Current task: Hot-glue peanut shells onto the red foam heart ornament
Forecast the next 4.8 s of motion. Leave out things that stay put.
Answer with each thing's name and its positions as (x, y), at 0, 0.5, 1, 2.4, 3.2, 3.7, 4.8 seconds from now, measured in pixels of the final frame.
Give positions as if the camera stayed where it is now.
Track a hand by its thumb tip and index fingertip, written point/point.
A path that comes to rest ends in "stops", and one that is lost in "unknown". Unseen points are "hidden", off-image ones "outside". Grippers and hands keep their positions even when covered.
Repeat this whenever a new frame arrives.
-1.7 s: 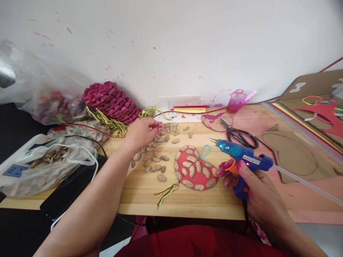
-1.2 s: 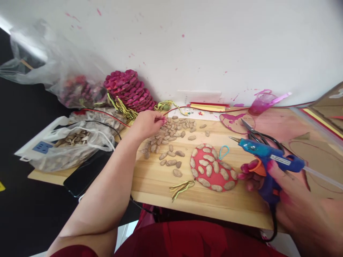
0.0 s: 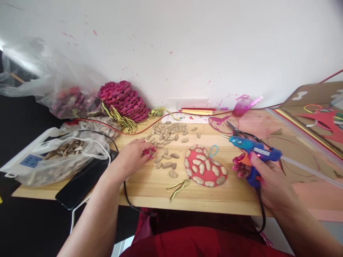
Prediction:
peanut shell half: hidden hidden hidden (183, 146) (190, 151) (163, 143) hidden
left hand: (149, 154)/(154, 152) (153, 152)/(158, 152) (156, 130)/(162, 131) (181, 144)/(179, 144) (188, 152)/(185, 156) (162, 141)/(158, 146) (149, 155)/(153, 154)

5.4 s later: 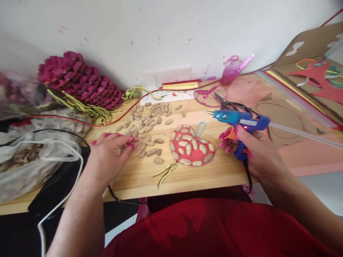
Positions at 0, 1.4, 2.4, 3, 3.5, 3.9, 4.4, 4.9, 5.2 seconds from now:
blue hot glue gun: (242, 124) (241, 125) (242, 125) (241, 126) (241, 125) (241, 126) (240, 126) (244, 126) (253, 129)
left hand: (132, 143)/(135, 142) (182, 151)/(183, 155) (174, 148)/(175, 148) (187, 162)/(188, 159) (187, 160)/(188, 158) (178, 156)/(177, 161) (178, 162)/(182, 162) (174, 161)/(177, 158) (180, 167)/(184, 164)
right hand: (232, 126)/(226, 137) (233, 126)/(225, 137) (234, 128)/(226, 140) (233, 127)/(225, 140) (234, 128)/(227, 141) (234, 128)/(225, 140) (233, 128)/(225, 138) (239, 127)/(227, 138) (248, 130)/(233, 138)

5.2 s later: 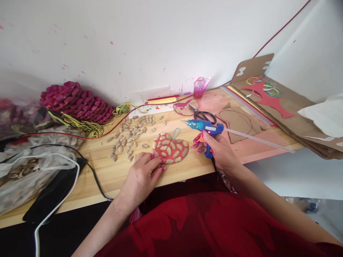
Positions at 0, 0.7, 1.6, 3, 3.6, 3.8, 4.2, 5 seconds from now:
blue hot glue gun: (207, 130) (208, 134) (209, 135) (212, 126) (212, 127) (213, 128) (214, 133) (206, 144)
red foam heart ornament: (169, 149) (169, 146) (171, 146) (179, 151) stops
peanut shell half: hidden hidden hidden hidden hidden (176, 136) (169, 133) (163, 143)
left hand: (161, 166)/(164, 163) (154, 157)/(154, 147) (161, 156)/(162, 133) (175, 136)/(175, 138) (177, 136)/(175, 139) (175, 136)/(176, 137) (171, 135)/(167, 136) (162, 141)/(161, 143)
right hand: (201, 131)/(198, 138) (202, 136)/(198, 143) (203, 135)/(200, 138) (209, 125)/(203, 132) (208, 126)/(202, 133) (209, 126)/(203, 132) (212, 135)/(205, 148) (199, 152)/(203, 173)

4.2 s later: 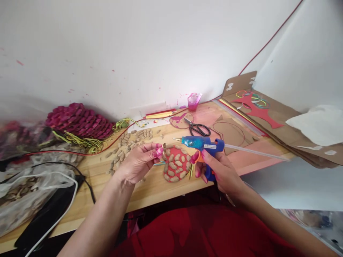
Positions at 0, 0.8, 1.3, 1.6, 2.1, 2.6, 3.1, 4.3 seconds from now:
blue hot glue gun: (205, 148) (195, 160) (194, 160) (194, 159) (194, 158) (194, 159) (192, 165) (192, 166)
peanut shell half: (163, 148) (158, 159) (157, 159) (157, 158) (157, 157) (157, 157) (152, 154) (153, 154)
left hand: (165, 151)/(162, 151) (155, 158)/(156, 158) (155, 158)/(155, 160) (155, 158)/(155, 159) (155, 158)/(155, 158) (154, 158)/(155, 157) (150, 157)/(150, 158) (151, 158)/(150, 158)
right hand: (202, 150)/(198, 162) (189, 169)/(194, 189) (187, 168)/(195, 190) (187, 167)/(195, 189) (187, 165)/(196, 188) (187, 165)/(194, 186) (186, 174)/(194, 195) (186, 175)/(194, 193)

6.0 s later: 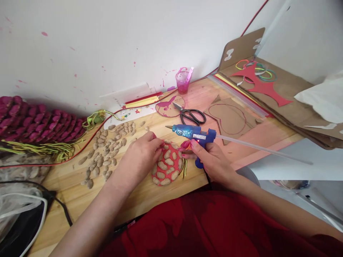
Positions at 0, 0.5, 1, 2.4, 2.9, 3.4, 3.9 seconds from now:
left hand: (159, 148)/(160, 151) (162, 147)/(162, 150) (162, 146)/(162, 150) (161, 143)/(162, 146) (161, 143)/(163, 148) (160, 143)/(163, 147) (157, 142)/(163, 142)

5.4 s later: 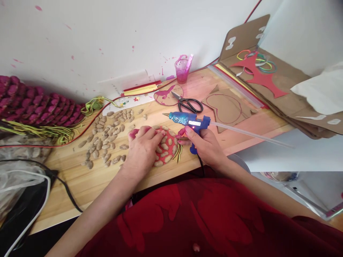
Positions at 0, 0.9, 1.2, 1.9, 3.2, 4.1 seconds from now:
peanut shell half: hidden hidden (157, 153) (162, 148) (125, 167) (131, 165)
left hand: (156, 140)/(165, 135) (151, 152)/(153, 156) (152, 155)/(156, 158) (159, 150)/(161, 152) (127, 168)/(127, 166) (129, 166)/(131, 167)

